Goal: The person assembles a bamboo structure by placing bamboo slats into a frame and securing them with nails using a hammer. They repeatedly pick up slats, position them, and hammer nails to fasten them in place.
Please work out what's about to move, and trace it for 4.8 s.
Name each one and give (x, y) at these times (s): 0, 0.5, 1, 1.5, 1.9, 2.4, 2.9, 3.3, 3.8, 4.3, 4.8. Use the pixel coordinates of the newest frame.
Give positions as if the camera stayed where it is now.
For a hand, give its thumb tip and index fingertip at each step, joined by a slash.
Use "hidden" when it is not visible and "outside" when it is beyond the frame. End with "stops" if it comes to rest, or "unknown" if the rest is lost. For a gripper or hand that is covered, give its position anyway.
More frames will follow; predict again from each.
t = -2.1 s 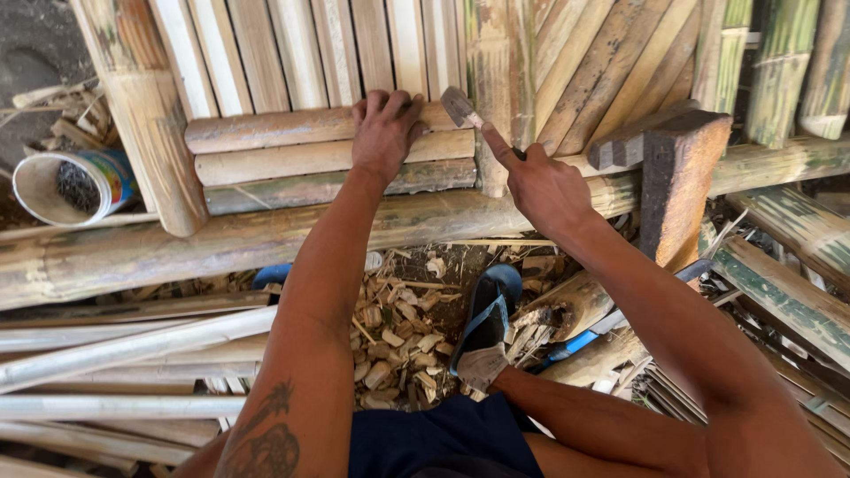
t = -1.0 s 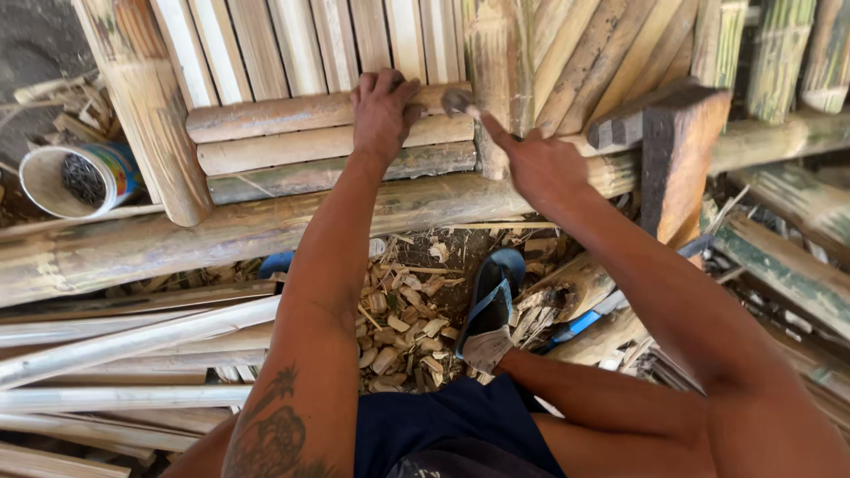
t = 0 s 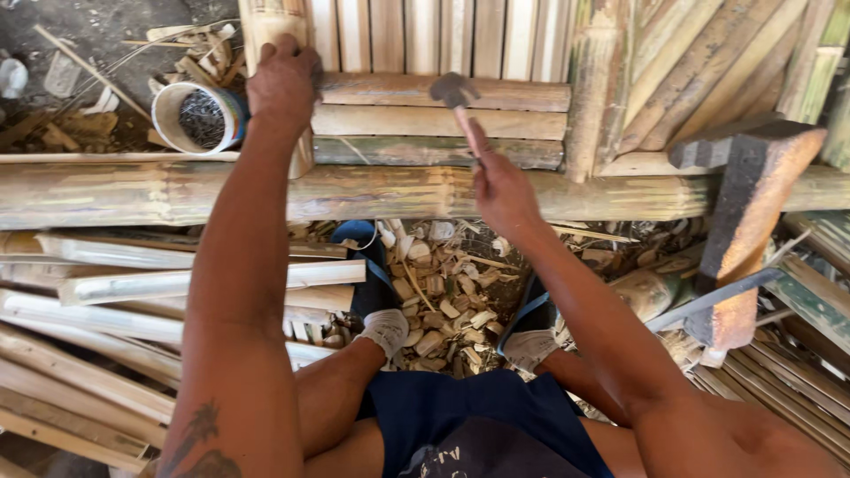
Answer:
claw hammer: (464, 119) (375, 120) (373, 120) (375, 123) (377, 121) (382, 118) (365, 95) (358, 90) (373, 80) (361, 92) (377, 98)
left hand: (320, 101)/(315, 68) (306, 85)/(304, 62) (206, 121)/(201, 118) (206, 121)/(196, 115) (192, 106)/(200, 104) (310, 74)/(305, 70) (313, 74)/(309, 66) (317, 74)/(312, 65) (341, 92)/(310, 65) (345, 90)/(271, 17) (343, 93)/(266, 21)
right hand: (477, 168)/(478, 120) (394, 162)/(392, 121) (388, 161)/(393, 125) (391, 167)/(393, 129) (391, 164)/(395, 126) (393, 164)/(399, 123) (367, 144)/(373, 93) (368, 145)/(370, 92) (373, 141)/(387, 88) (368, 146)/(384, 97) (354, 140)/(375, 96)

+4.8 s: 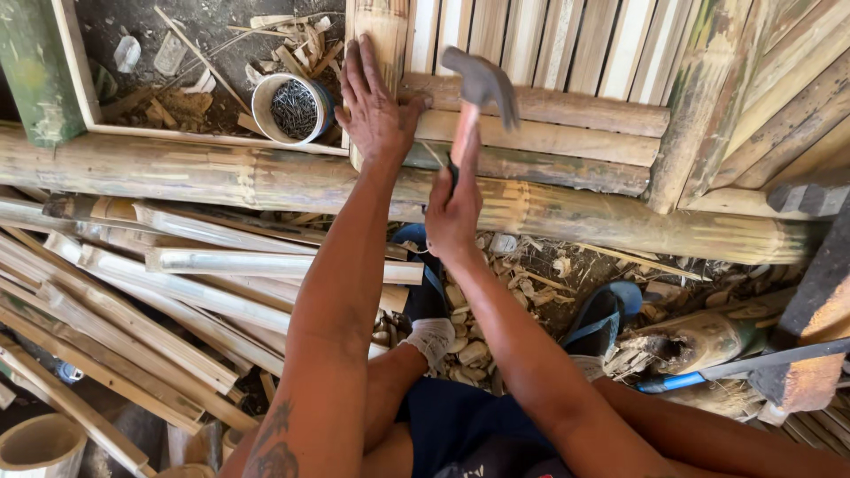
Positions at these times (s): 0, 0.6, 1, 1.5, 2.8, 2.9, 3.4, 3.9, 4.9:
claw hammer: (467, 122) (458, 126) (433, 114) (476, 162) (444, 131) (446, 129) (446, 136) (470, 184) (470, 184)
tan bamboo slat: hidden hidden hidden hidden (249, 179) (246, 176) (264, 186) (350, 41) (521, 49)
left hand: (427, 105)/(360, 36) (432, 120)/(368, 43) (414, 146)/(364, 50) (329, 202)/(326, 186) (279, 205)/(294, 169) (300, 189)/(308, 163) (299, 210)/(300, 209) (301, 1)/outside (521, 73)/(532, 28)
right hand: (438, 163)/(466, 121) (440, 168)/(464, 125) (437, 170)/(449, 121) (495, 197)/(491, 166) (482, 202)/(481, 184) (478, 201)/(477, 184) (487, 194)/(485, 176) (504, 179)/(508, 148) (658, 61)/(691, 35)

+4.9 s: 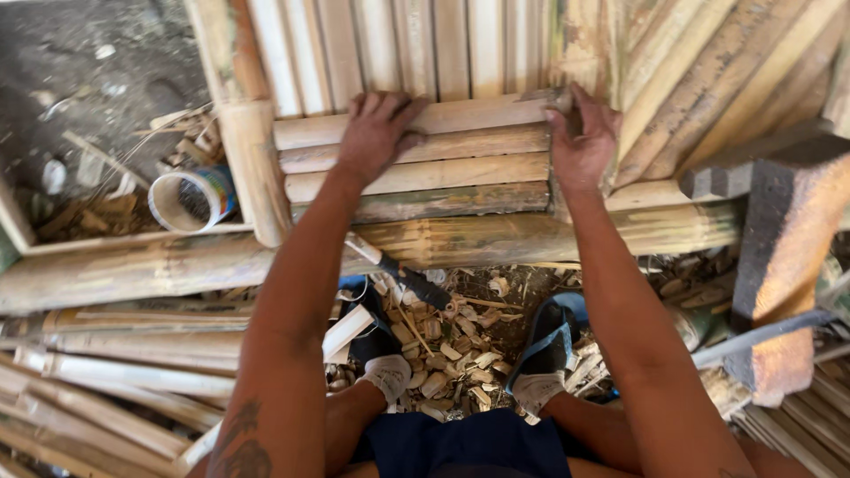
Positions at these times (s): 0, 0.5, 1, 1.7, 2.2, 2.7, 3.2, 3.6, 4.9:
tan bamboo slat: (418, 119) (418, 129) (425, 122) (665, 249) (669, 266) (717, 292) (744, 314) (709, 312) (797, 322)
machete with blue handle: (750, 339) (750, 339) (750, 339) (785, 320) outside outside outside outside (849, 357)
left hand: (424, 141)/(424, 100) (501, 135)/(500, 91) (541, 120)/(519, 82) (773, 287)/(759, 254) (770, 295)/(753, 266) (676, 286)/(705, 255) (668, 325)/(669, 309) (647, 317)/(648, 304) (791, 327)/(827, 310)
right hand: (551, 111)/(573, 86) (554, 116)/(563, 91) (752, 262)/(755, 260) (697, 354)/(710, 350) (747, 346)/(778, 330) (743, 328)/(758, 323) (788, 357)/(799, 355) (830, 380)/(843, 383) (745, 364)/(762, 366)

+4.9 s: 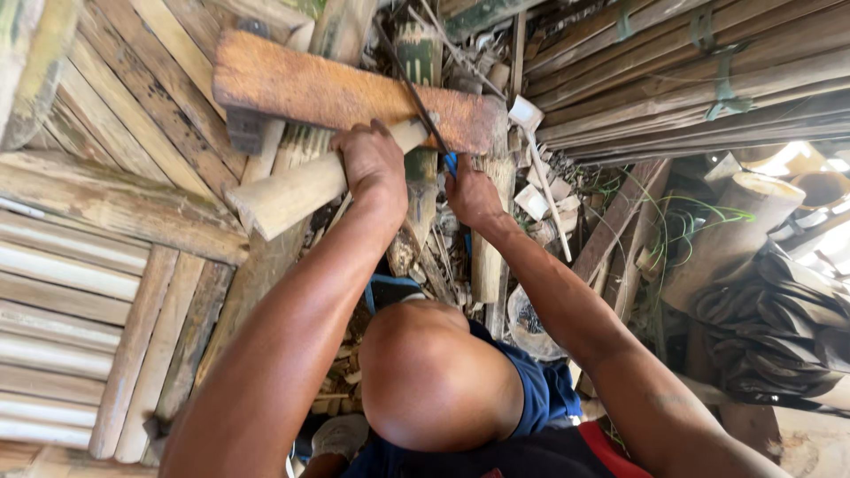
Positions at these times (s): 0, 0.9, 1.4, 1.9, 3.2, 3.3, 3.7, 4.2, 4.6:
claw hammer: (195, 432) (195, 432) (195, 432) (195, 432) (195, 432) (202, 433) (199, 428) (92, 349) (90, 282)
tan bamboo slat: (329, 177) (297, 192) (44, 372) (13, 441) outside stops
machete with blue handle: (422, 113) (416, 130) (262, 225) (197, 368) stops
left hand: (365, 161)/(369, 114) (357, 171)/(342, 124) (90, 348)/(92, 350) (99, 429)/(92, 432) outside outside outside outside (76, 300)/(67, 298)
right hand: (446, 173)/(457, 156) (438, 178)/(452, 158) (340, 218)/(328, 193) (123, 297)/(95, 286) (168, 410)/(166, 402) (205, 454)/(197, 422) (202, 434)/(182, 427) (110, 370)/(103, 361) (108, 302)/(50, 285)

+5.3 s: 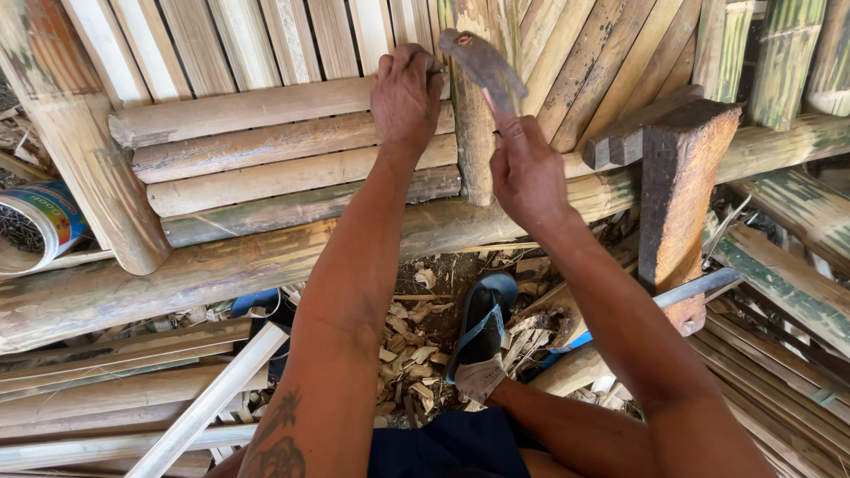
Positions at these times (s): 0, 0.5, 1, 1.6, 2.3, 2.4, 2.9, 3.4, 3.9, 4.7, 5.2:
claw hammer: (498, 106) (482, 89) (505, 95) (484, 83) (470, 105) (458, 102) (444, 141) (198, 175) (165, 165) (142, 169) (140, 167)
tan bamboo slat: (276, 106) (280, 108) (292, 109) (280, 103) (281, 106) (282, 116) (310, 121) (294, 116) (289, 109) stops
left hand: (441, 76)/(431, 72) (439, 76)/(431, 72) (387, 103)/(381, 71) (385, 96)/(383, 66) (385, 99)/(381, 74) (383, 102)/(380, 78) (157, 135)/(64, 93) (156, 131)/(61, 96) (139, 134)/(58, 102) outside outside
right hand: (505, 137)/(498, 81) (489, 135)/(486, 75) (501, 136)/(511, 79) (486, 126)/(485, 72) (469, 135)/(477, 91) (462, 139)/(471, 85) (448, 159)/(457, 109) (263, 205)/(234, 155) (239, 205)/(198, 146) (225, 209)/(183, 151) (221, 211)/(185, 153)

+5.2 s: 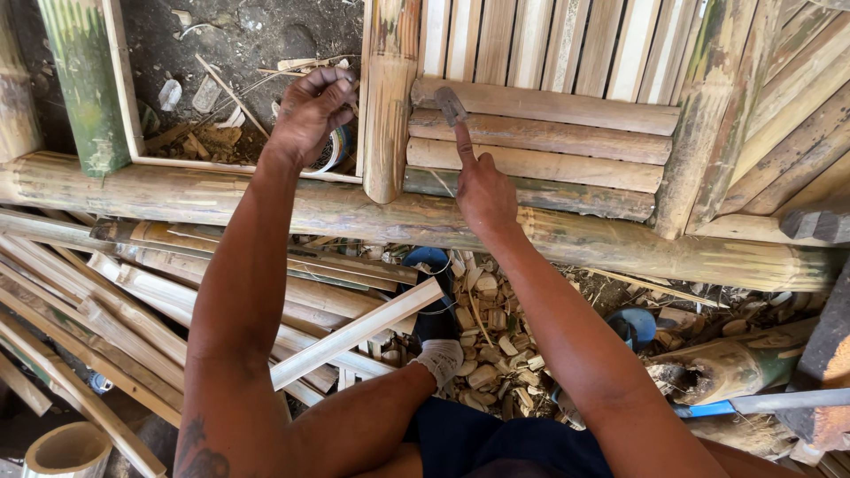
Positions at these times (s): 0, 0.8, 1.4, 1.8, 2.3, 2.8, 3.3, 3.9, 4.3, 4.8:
claw hammer: (460, 127) (458, 128) (457, 130) (463, 125) (462, 128) (463, 125) (465, 123) (490, 134) (460, 112) (467, 115)
left hand: (349, 83)/(351, 81) (303, 151)/(300, 150) (306, 132)/(301, 131) (389, 74)/(396, 71) (411, 90)/(410, 84) (380, 76)/(396, 66) (419, 81)/(416, 80) (415, 87)/(412, 82) stops
right hand: (465, 178)/(465, 122) (460, 173)/(464, 122) (461, 170)/(465, 118) (464, 172)/(468, 118) (465, 172)/(470, 120) (466, 173)/(469, 119) (465, 170)/(468, 116) (480, 188)/(504, 145) (452, 152)/(469, 120) (461, 153)/(476, 124)

